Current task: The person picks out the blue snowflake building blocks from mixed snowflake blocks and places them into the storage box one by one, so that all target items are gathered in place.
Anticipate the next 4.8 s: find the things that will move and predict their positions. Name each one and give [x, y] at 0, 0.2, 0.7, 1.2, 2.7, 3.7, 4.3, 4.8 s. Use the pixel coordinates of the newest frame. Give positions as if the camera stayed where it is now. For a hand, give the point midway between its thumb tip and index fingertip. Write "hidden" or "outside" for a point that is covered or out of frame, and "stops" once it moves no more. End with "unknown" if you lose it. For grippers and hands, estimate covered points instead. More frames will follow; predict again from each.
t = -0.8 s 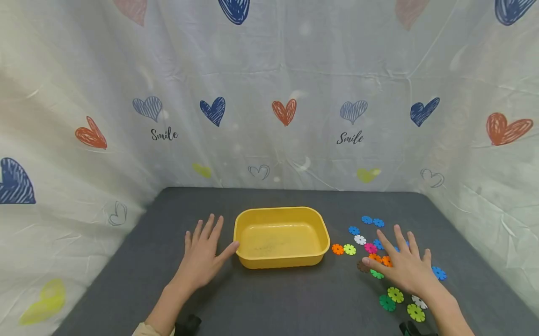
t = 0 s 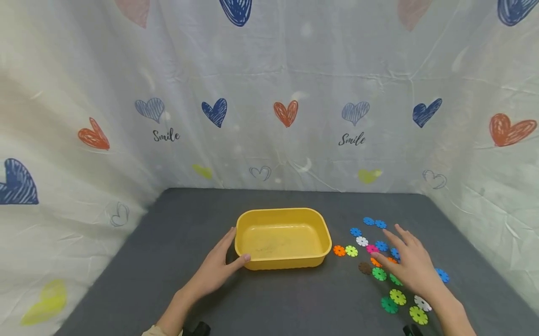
right hand: [376, 244] [378, 244] [390, 243] [422, 249] [438, 273] stops

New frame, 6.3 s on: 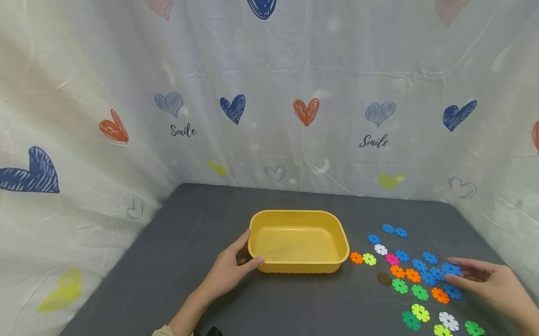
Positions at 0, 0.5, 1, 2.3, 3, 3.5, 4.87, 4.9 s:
blue snowflake block: [451, 270] [419, 257] [386, 251] [334, 241] [305, 237] [287, 234] [266, 237] [266, 237]
right hand: [446, 269] [413, 260] [382, 253] [328, 243] [300, 239] [283, 236] [263, 239] [262, 239]

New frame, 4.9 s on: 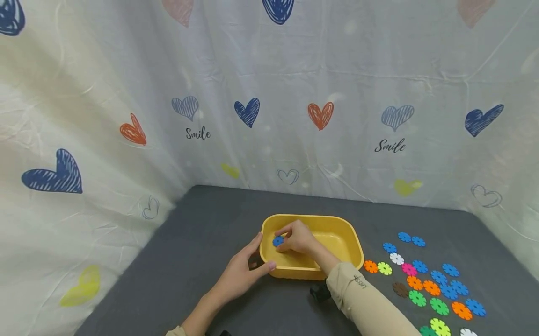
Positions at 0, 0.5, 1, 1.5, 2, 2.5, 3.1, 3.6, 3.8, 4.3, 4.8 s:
right hand: [274, 242] [276, 244] [276, 243] [280, 243] [291, 240] [309, 237] [349, 246] [400, 264] [424, 270] [470, 293] [476, 305]

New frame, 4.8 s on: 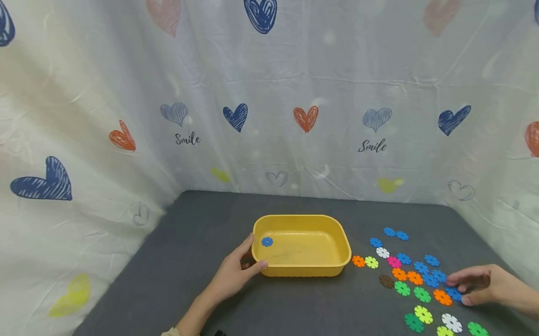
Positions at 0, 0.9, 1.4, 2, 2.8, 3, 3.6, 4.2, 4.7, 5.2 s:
blue snowflake block: [455, 294] [458, 293] [460, 294] [461, 295] [463, 292] [461, 289] [456, 286] [450, 282] [445, 280] [443, 277]
right hand: [454, 292] [455, 294] [457, 295] [460, 297] [459, 294] [457, 291] [452, 286] [446, 284] [442, 281] [439, 279]

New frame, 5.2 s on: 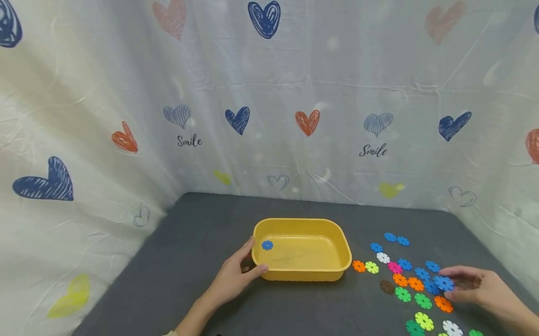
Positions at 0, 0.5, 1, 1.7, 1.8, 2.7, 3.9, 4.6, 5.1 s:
blue snowflake block: [444, 283] [436, 282] [427, 272] [391, 268] [382, 266] [336, 247] [290, 243] [280, 244] [279, 244]
right hand: [440, 285] [432, 283] [422, 274] [384, 267] [377, 265] [333, 247] [287, 245] [276, 247] [276, 245]

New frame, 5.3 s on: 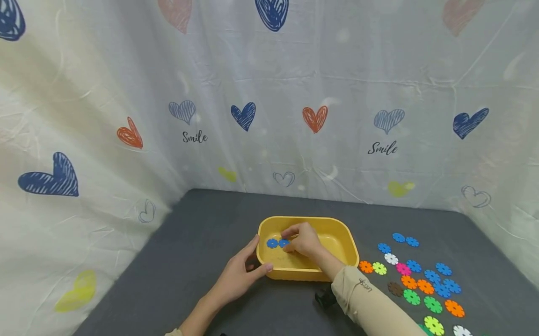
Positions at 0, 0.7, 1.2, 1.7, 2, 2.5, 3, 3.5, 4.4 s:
right hand: [281, 243] [280, 243] [280, 243] [280, 244] [286, 240] [310, 239] [323, 248] [363, 251] [451, 264]

